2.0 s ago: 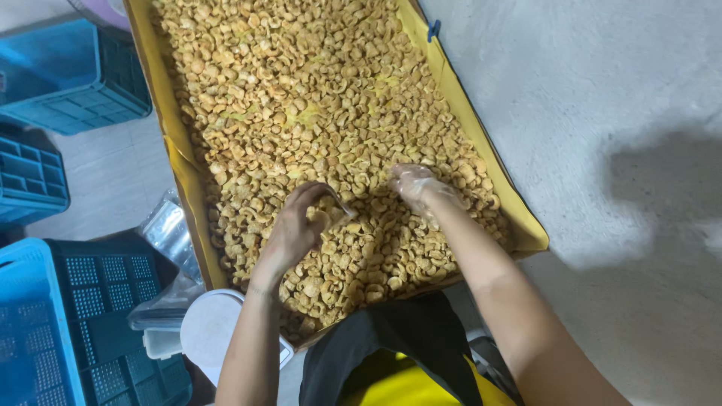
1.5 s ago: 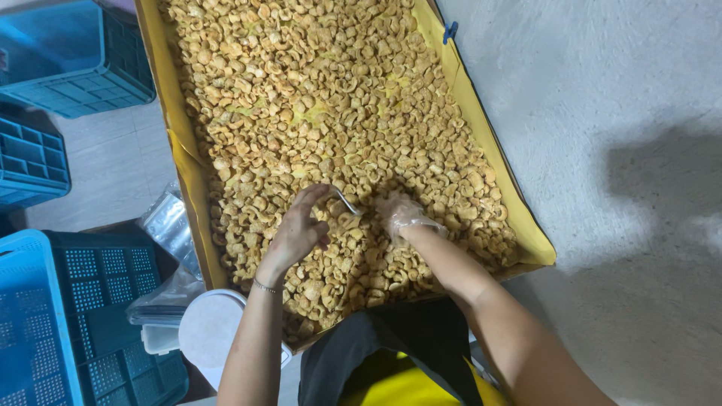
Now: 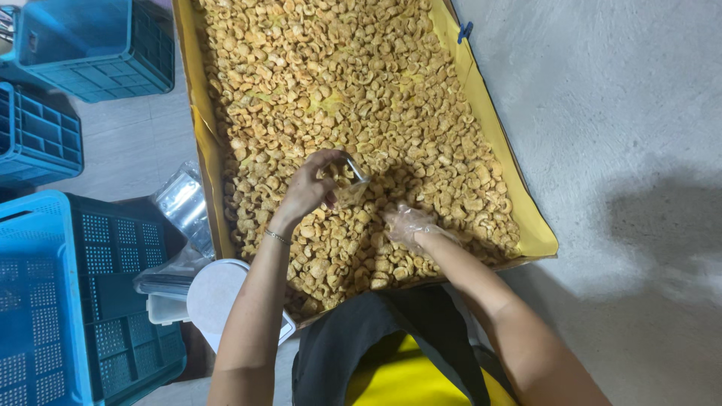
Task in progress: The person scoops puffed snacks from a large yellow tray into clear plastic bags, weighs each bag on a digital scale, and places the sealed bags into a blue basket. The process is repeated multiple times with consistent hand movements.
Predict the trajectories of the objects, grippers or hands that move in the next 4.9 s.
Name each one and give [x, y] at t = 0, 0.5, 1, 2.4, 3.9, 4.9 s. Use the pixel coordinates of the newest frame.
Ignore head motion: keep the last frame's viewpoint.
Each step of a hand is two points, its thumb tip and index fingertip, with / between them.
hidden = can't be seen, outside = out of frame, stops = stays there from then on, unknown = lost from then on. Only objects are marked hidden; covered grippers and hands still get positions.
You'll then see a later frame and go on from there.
clear plastic pouch of puffed snacks: [349, 188] [350, 185] [361, 182] [348, 195] [351, 184] [336, 205]
left hand: [334, 188]/[343, 156] [339, 186]/[342, 152] [345, 178]/[352, 150] [329, 189]/[336, 165] [348, 184]/[355, 164] [320, 203]/[331, 175]
right hand: [386, 237]/[384, 215] [380, 163]/[369, 144] [360, 148]/[358, 143] [413, 226]/[394, 208] [360, 179]/[338, 154] [382, 207]/[386, 214]

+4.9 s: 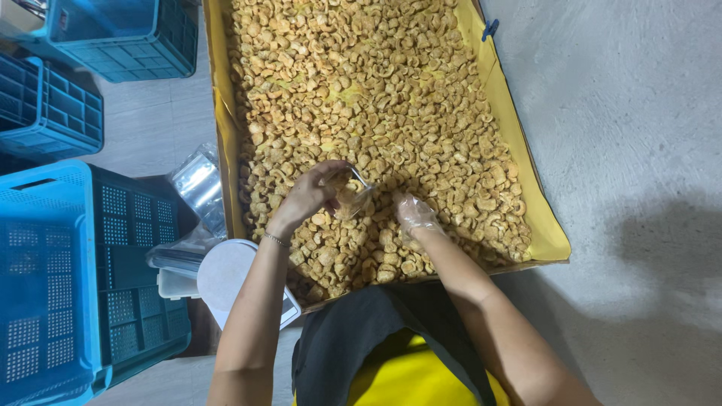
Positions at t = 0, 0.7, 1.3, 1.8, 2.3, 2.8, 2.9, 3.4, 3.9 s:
clear plastic pouch of puffed snacks: [351, 195] [346, 190] [231, 244] [149, 323] [138, 341] [166, 316] [161, 297] [245, 135] [301, 115]
left hand: [335, 193]/[347, 166] [334, 182]/[342, 165] [206, 252]/[208, 215] [123, 334]/[112, 304] [92, 359]/[67, 336] [167, 324]/[152, 315] [151, 286]/[140, 282] [181, 103]/[170, 112] [265, 55]/[271, 62]
right hand: [394, 203]/[397, 211] [359, 182]/[352, 157] [298, 189]/[288, 177] [169, 278]/[157, 275] [180, 260]/[171, 256] [198, 252]/[191, 247] [237, 237]/[233, 229] [324, 162]/[310, 161] [338, 157]/[320, 144]

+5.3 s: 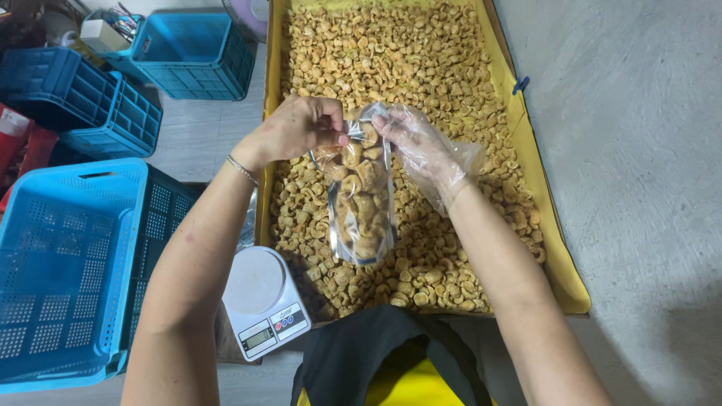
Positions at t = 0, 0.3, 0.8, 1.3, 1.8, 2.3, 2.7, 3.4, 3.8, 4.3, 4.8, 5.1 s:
clear plastic pouch of puffed snacks: [360, 189] [349, 152] [345, 107] [341, 127] [337, 145] [334, 146] [339, 142] [347, 280] [349, 272] [354, 279] [356, 274] [357, 272]
left hand: [346, 140]/[336, 138] [329, 118]/[322, 125] [322, 80]/[312, 72] [324, 92]/[331, 80] [318, 113]/[324, 103] [332, 113]/[351, 108] [326, 117]/[320, 115] [338, 224]/[331, 224] [326, 220]/[322, 225] [331, 233]/[333, 233] [339, 218]/[345, 207] [345, 217]/[343, 216]
right hand: [376, 124]/[373, 114] [393, 117]/[382, 107] [390, 146]/[369, 142] [381, 157]/[365, 155] [378, 168]/[371, 161] [371, 172]/[361, 166] [379, 181]/[358, 169] [341, 228]/[343, 220] [352, 218]/[348, 205] [351, 231]/[350, 221] [363, 226]/[355, 216] [363, 220]/[352, 211]

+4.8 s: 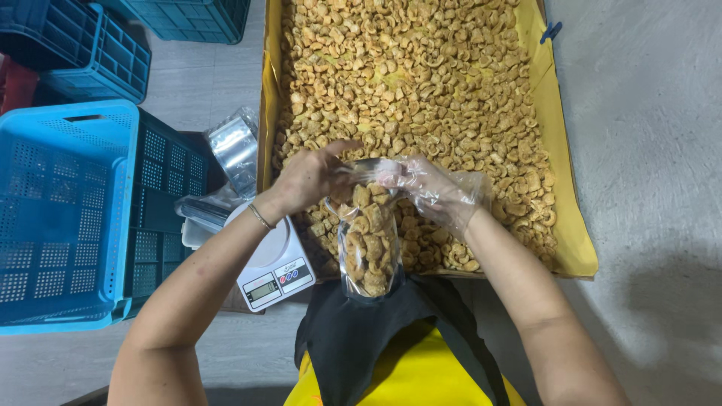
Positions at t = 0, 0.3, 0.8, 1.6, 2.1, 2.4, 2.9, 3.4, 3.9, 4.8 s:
clear plastic pouch of puffed snacks: [368, 231] [369, 230] [361, 238] [359, 252] [242, 237] [70, 235] [162, 224] [196, 225] [196, 229] [194, 237]
left hand: [352, 171]/[359, 160] [359, 171]/[356, 169] [349, 193]/[356, 181] [306, 220]/[310, 194] [187, 222]/[197, 214] [18, 233]/[21, 209] [158, 236]/[150, 223] [200, 236]/[194, 226] [193, 237]/[192, 228] [184, 237]/[184, 237]
right hand: [378, 181]/[369, 170] [378, 175]/[366, 164] [371, 178]/[372, 183] [352, 193]/[354, 198] [226, 191]/[227, 191] [77, 192]/[41, 195] [155, 205]/[151, 212] [187, 217]/[189, 219] [193, 221]/[190, 224] [165, 214]/[161, 216]

